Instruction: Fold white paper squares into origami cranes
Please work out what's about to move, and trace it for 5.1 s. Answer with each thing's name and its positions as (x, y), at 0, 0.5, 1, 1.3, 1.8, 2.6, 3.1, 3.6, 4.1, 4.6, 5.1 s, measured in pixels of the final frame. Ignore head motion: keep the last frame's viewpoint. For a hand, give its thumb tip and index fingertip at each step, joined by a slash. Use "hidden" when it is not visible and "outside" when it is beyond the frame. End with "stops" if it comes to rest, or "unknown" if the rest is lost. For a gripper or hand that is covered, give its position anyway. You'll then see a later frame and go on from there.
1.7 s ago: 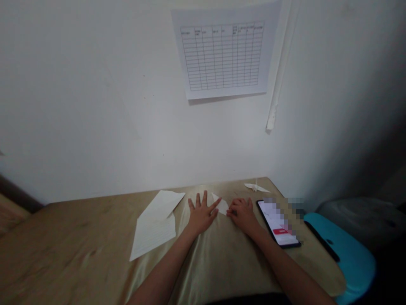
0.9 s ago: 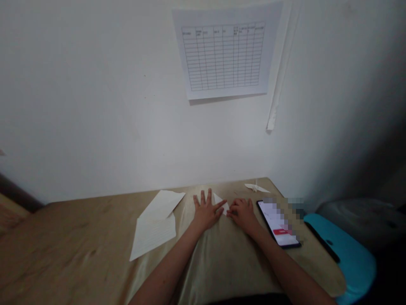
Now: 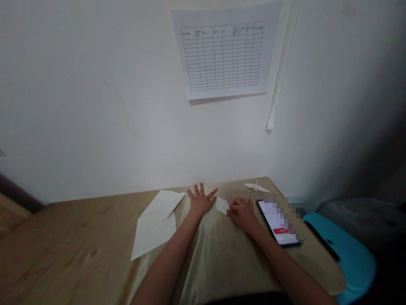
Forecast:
small folded white origami paper: (221, 204) (222, 205) (222, 204) (221, 204) (222, 206) (221, 205) (221, 207) (222, 205) (225, 200) (222, 208) (223, 214)
left hand: (217, 197)/(215, 188) (218, 203)/(220, 192) (221, 211)/(224, 201) (223, 210)/(224, 200) (219, 205)/(220, 195) (215, 202)/(216, 194) (211, 200)/(212, 199) (210, 198)/(209, 199) (207, 194)/(208, 191) (216, 204)/(215, 204) (220, 213)/(223, 203)
right hand: (229, 212)/(229, 214) (228, 212)/(229, 214) (228, 212)/(228, 214) (229, 212)/(228, 214) (229, 211)/(229, 214) (231, 211)/(229, 210) (230, 210)/(230, 208) (232, 210)/(233, 211) (236, 206)/(236, 208) (229, 216)/(228, 215) (232, 216)/(224, 209)

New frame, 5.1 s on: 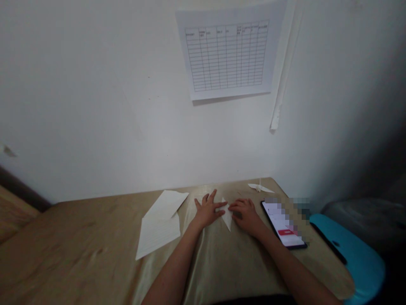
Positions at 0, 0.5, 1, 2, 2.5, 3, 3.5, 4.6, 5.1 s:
left hand: (224, 213)/(226, 204) (223, 215)/(226, 210) (222, 216)/(228, 212) (221, 222)/(226, 214) (220, 218)/(222, 212) (221, 224)/(222, 213) (223, 218)/(222, 216) (226, 208)/(224, 209) (227, 209)/(224, 210)
right hand: (236, 216)/(228, 210) (236, 217)/(228, 212) (233, 216)/(229, 216) (231, 232)/(227, 223) (232, 221)/(230, 222) (233, 210)/(232, 212) (232, 214)/(232, 211) (234, 207)/(233, 208) (235, 207)/(233, 208)

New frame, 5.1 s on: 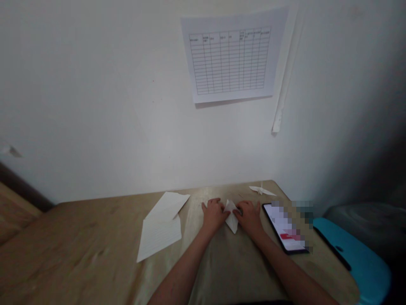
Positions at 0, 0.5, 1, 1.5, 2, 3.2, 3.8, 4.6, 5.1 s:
left hand: (228, 212)/(225, 212) (229, 213)/(227, 208) (225, 215)/(226, 206) (226, 215)/(227, 206) (229, 213)/(227, 208) (229, 221)/(227, 209) (231, 226)/(228, 209) (233, 226)/(228, 206) (234, 232)/(228, 204)
right hand: (236, 210)/(235, 210) (236, 210)/(234, 208) (239, 212)/(234, 205) (239, 212)/(236, 209) (236, 210)/(237, 209) (243, 218)/(235, 211) (239, 217)/(236, 211) (236, 218)/(236, 209) (236, 218)/(236, 210)

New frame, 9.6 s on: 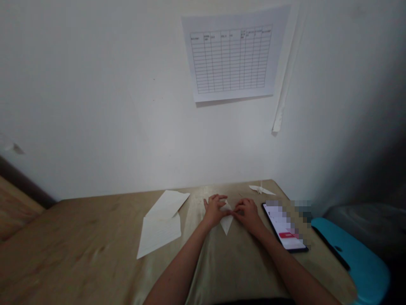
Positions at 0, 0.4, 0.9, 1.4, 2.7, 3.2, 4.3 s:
left hand: (231, 212)/(229, 209) (230, 207)/(228, 205) (228, 203)/(228, 201) (221, 210)/(223, 208) (226, 209)/(225, 209) stops
right hand: (232, 212)/(233, 213) (233, 213)/(233, 214) (233, 213)/(233, 213) (237, 208)/(237, 209) (237, 209)/(236, 209) (237, 210)/(236, 209) (229, 220)/(236, 208)

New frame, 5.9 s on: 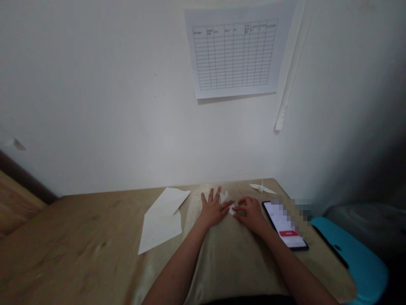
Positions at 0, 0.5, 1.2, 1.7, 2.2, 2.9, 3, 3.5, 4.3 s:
left hand: (230, 209)/(234, 201) (231, 209)/(230, 198) (230, 207)/(229, 197) (228, 203)/(226, 194) (226, 202)/(223, 192) (223, 201)/(219, 188) (224, 203)/(222, 189) (230, 208)/(231, 198) (223, 200)/(220, 191)

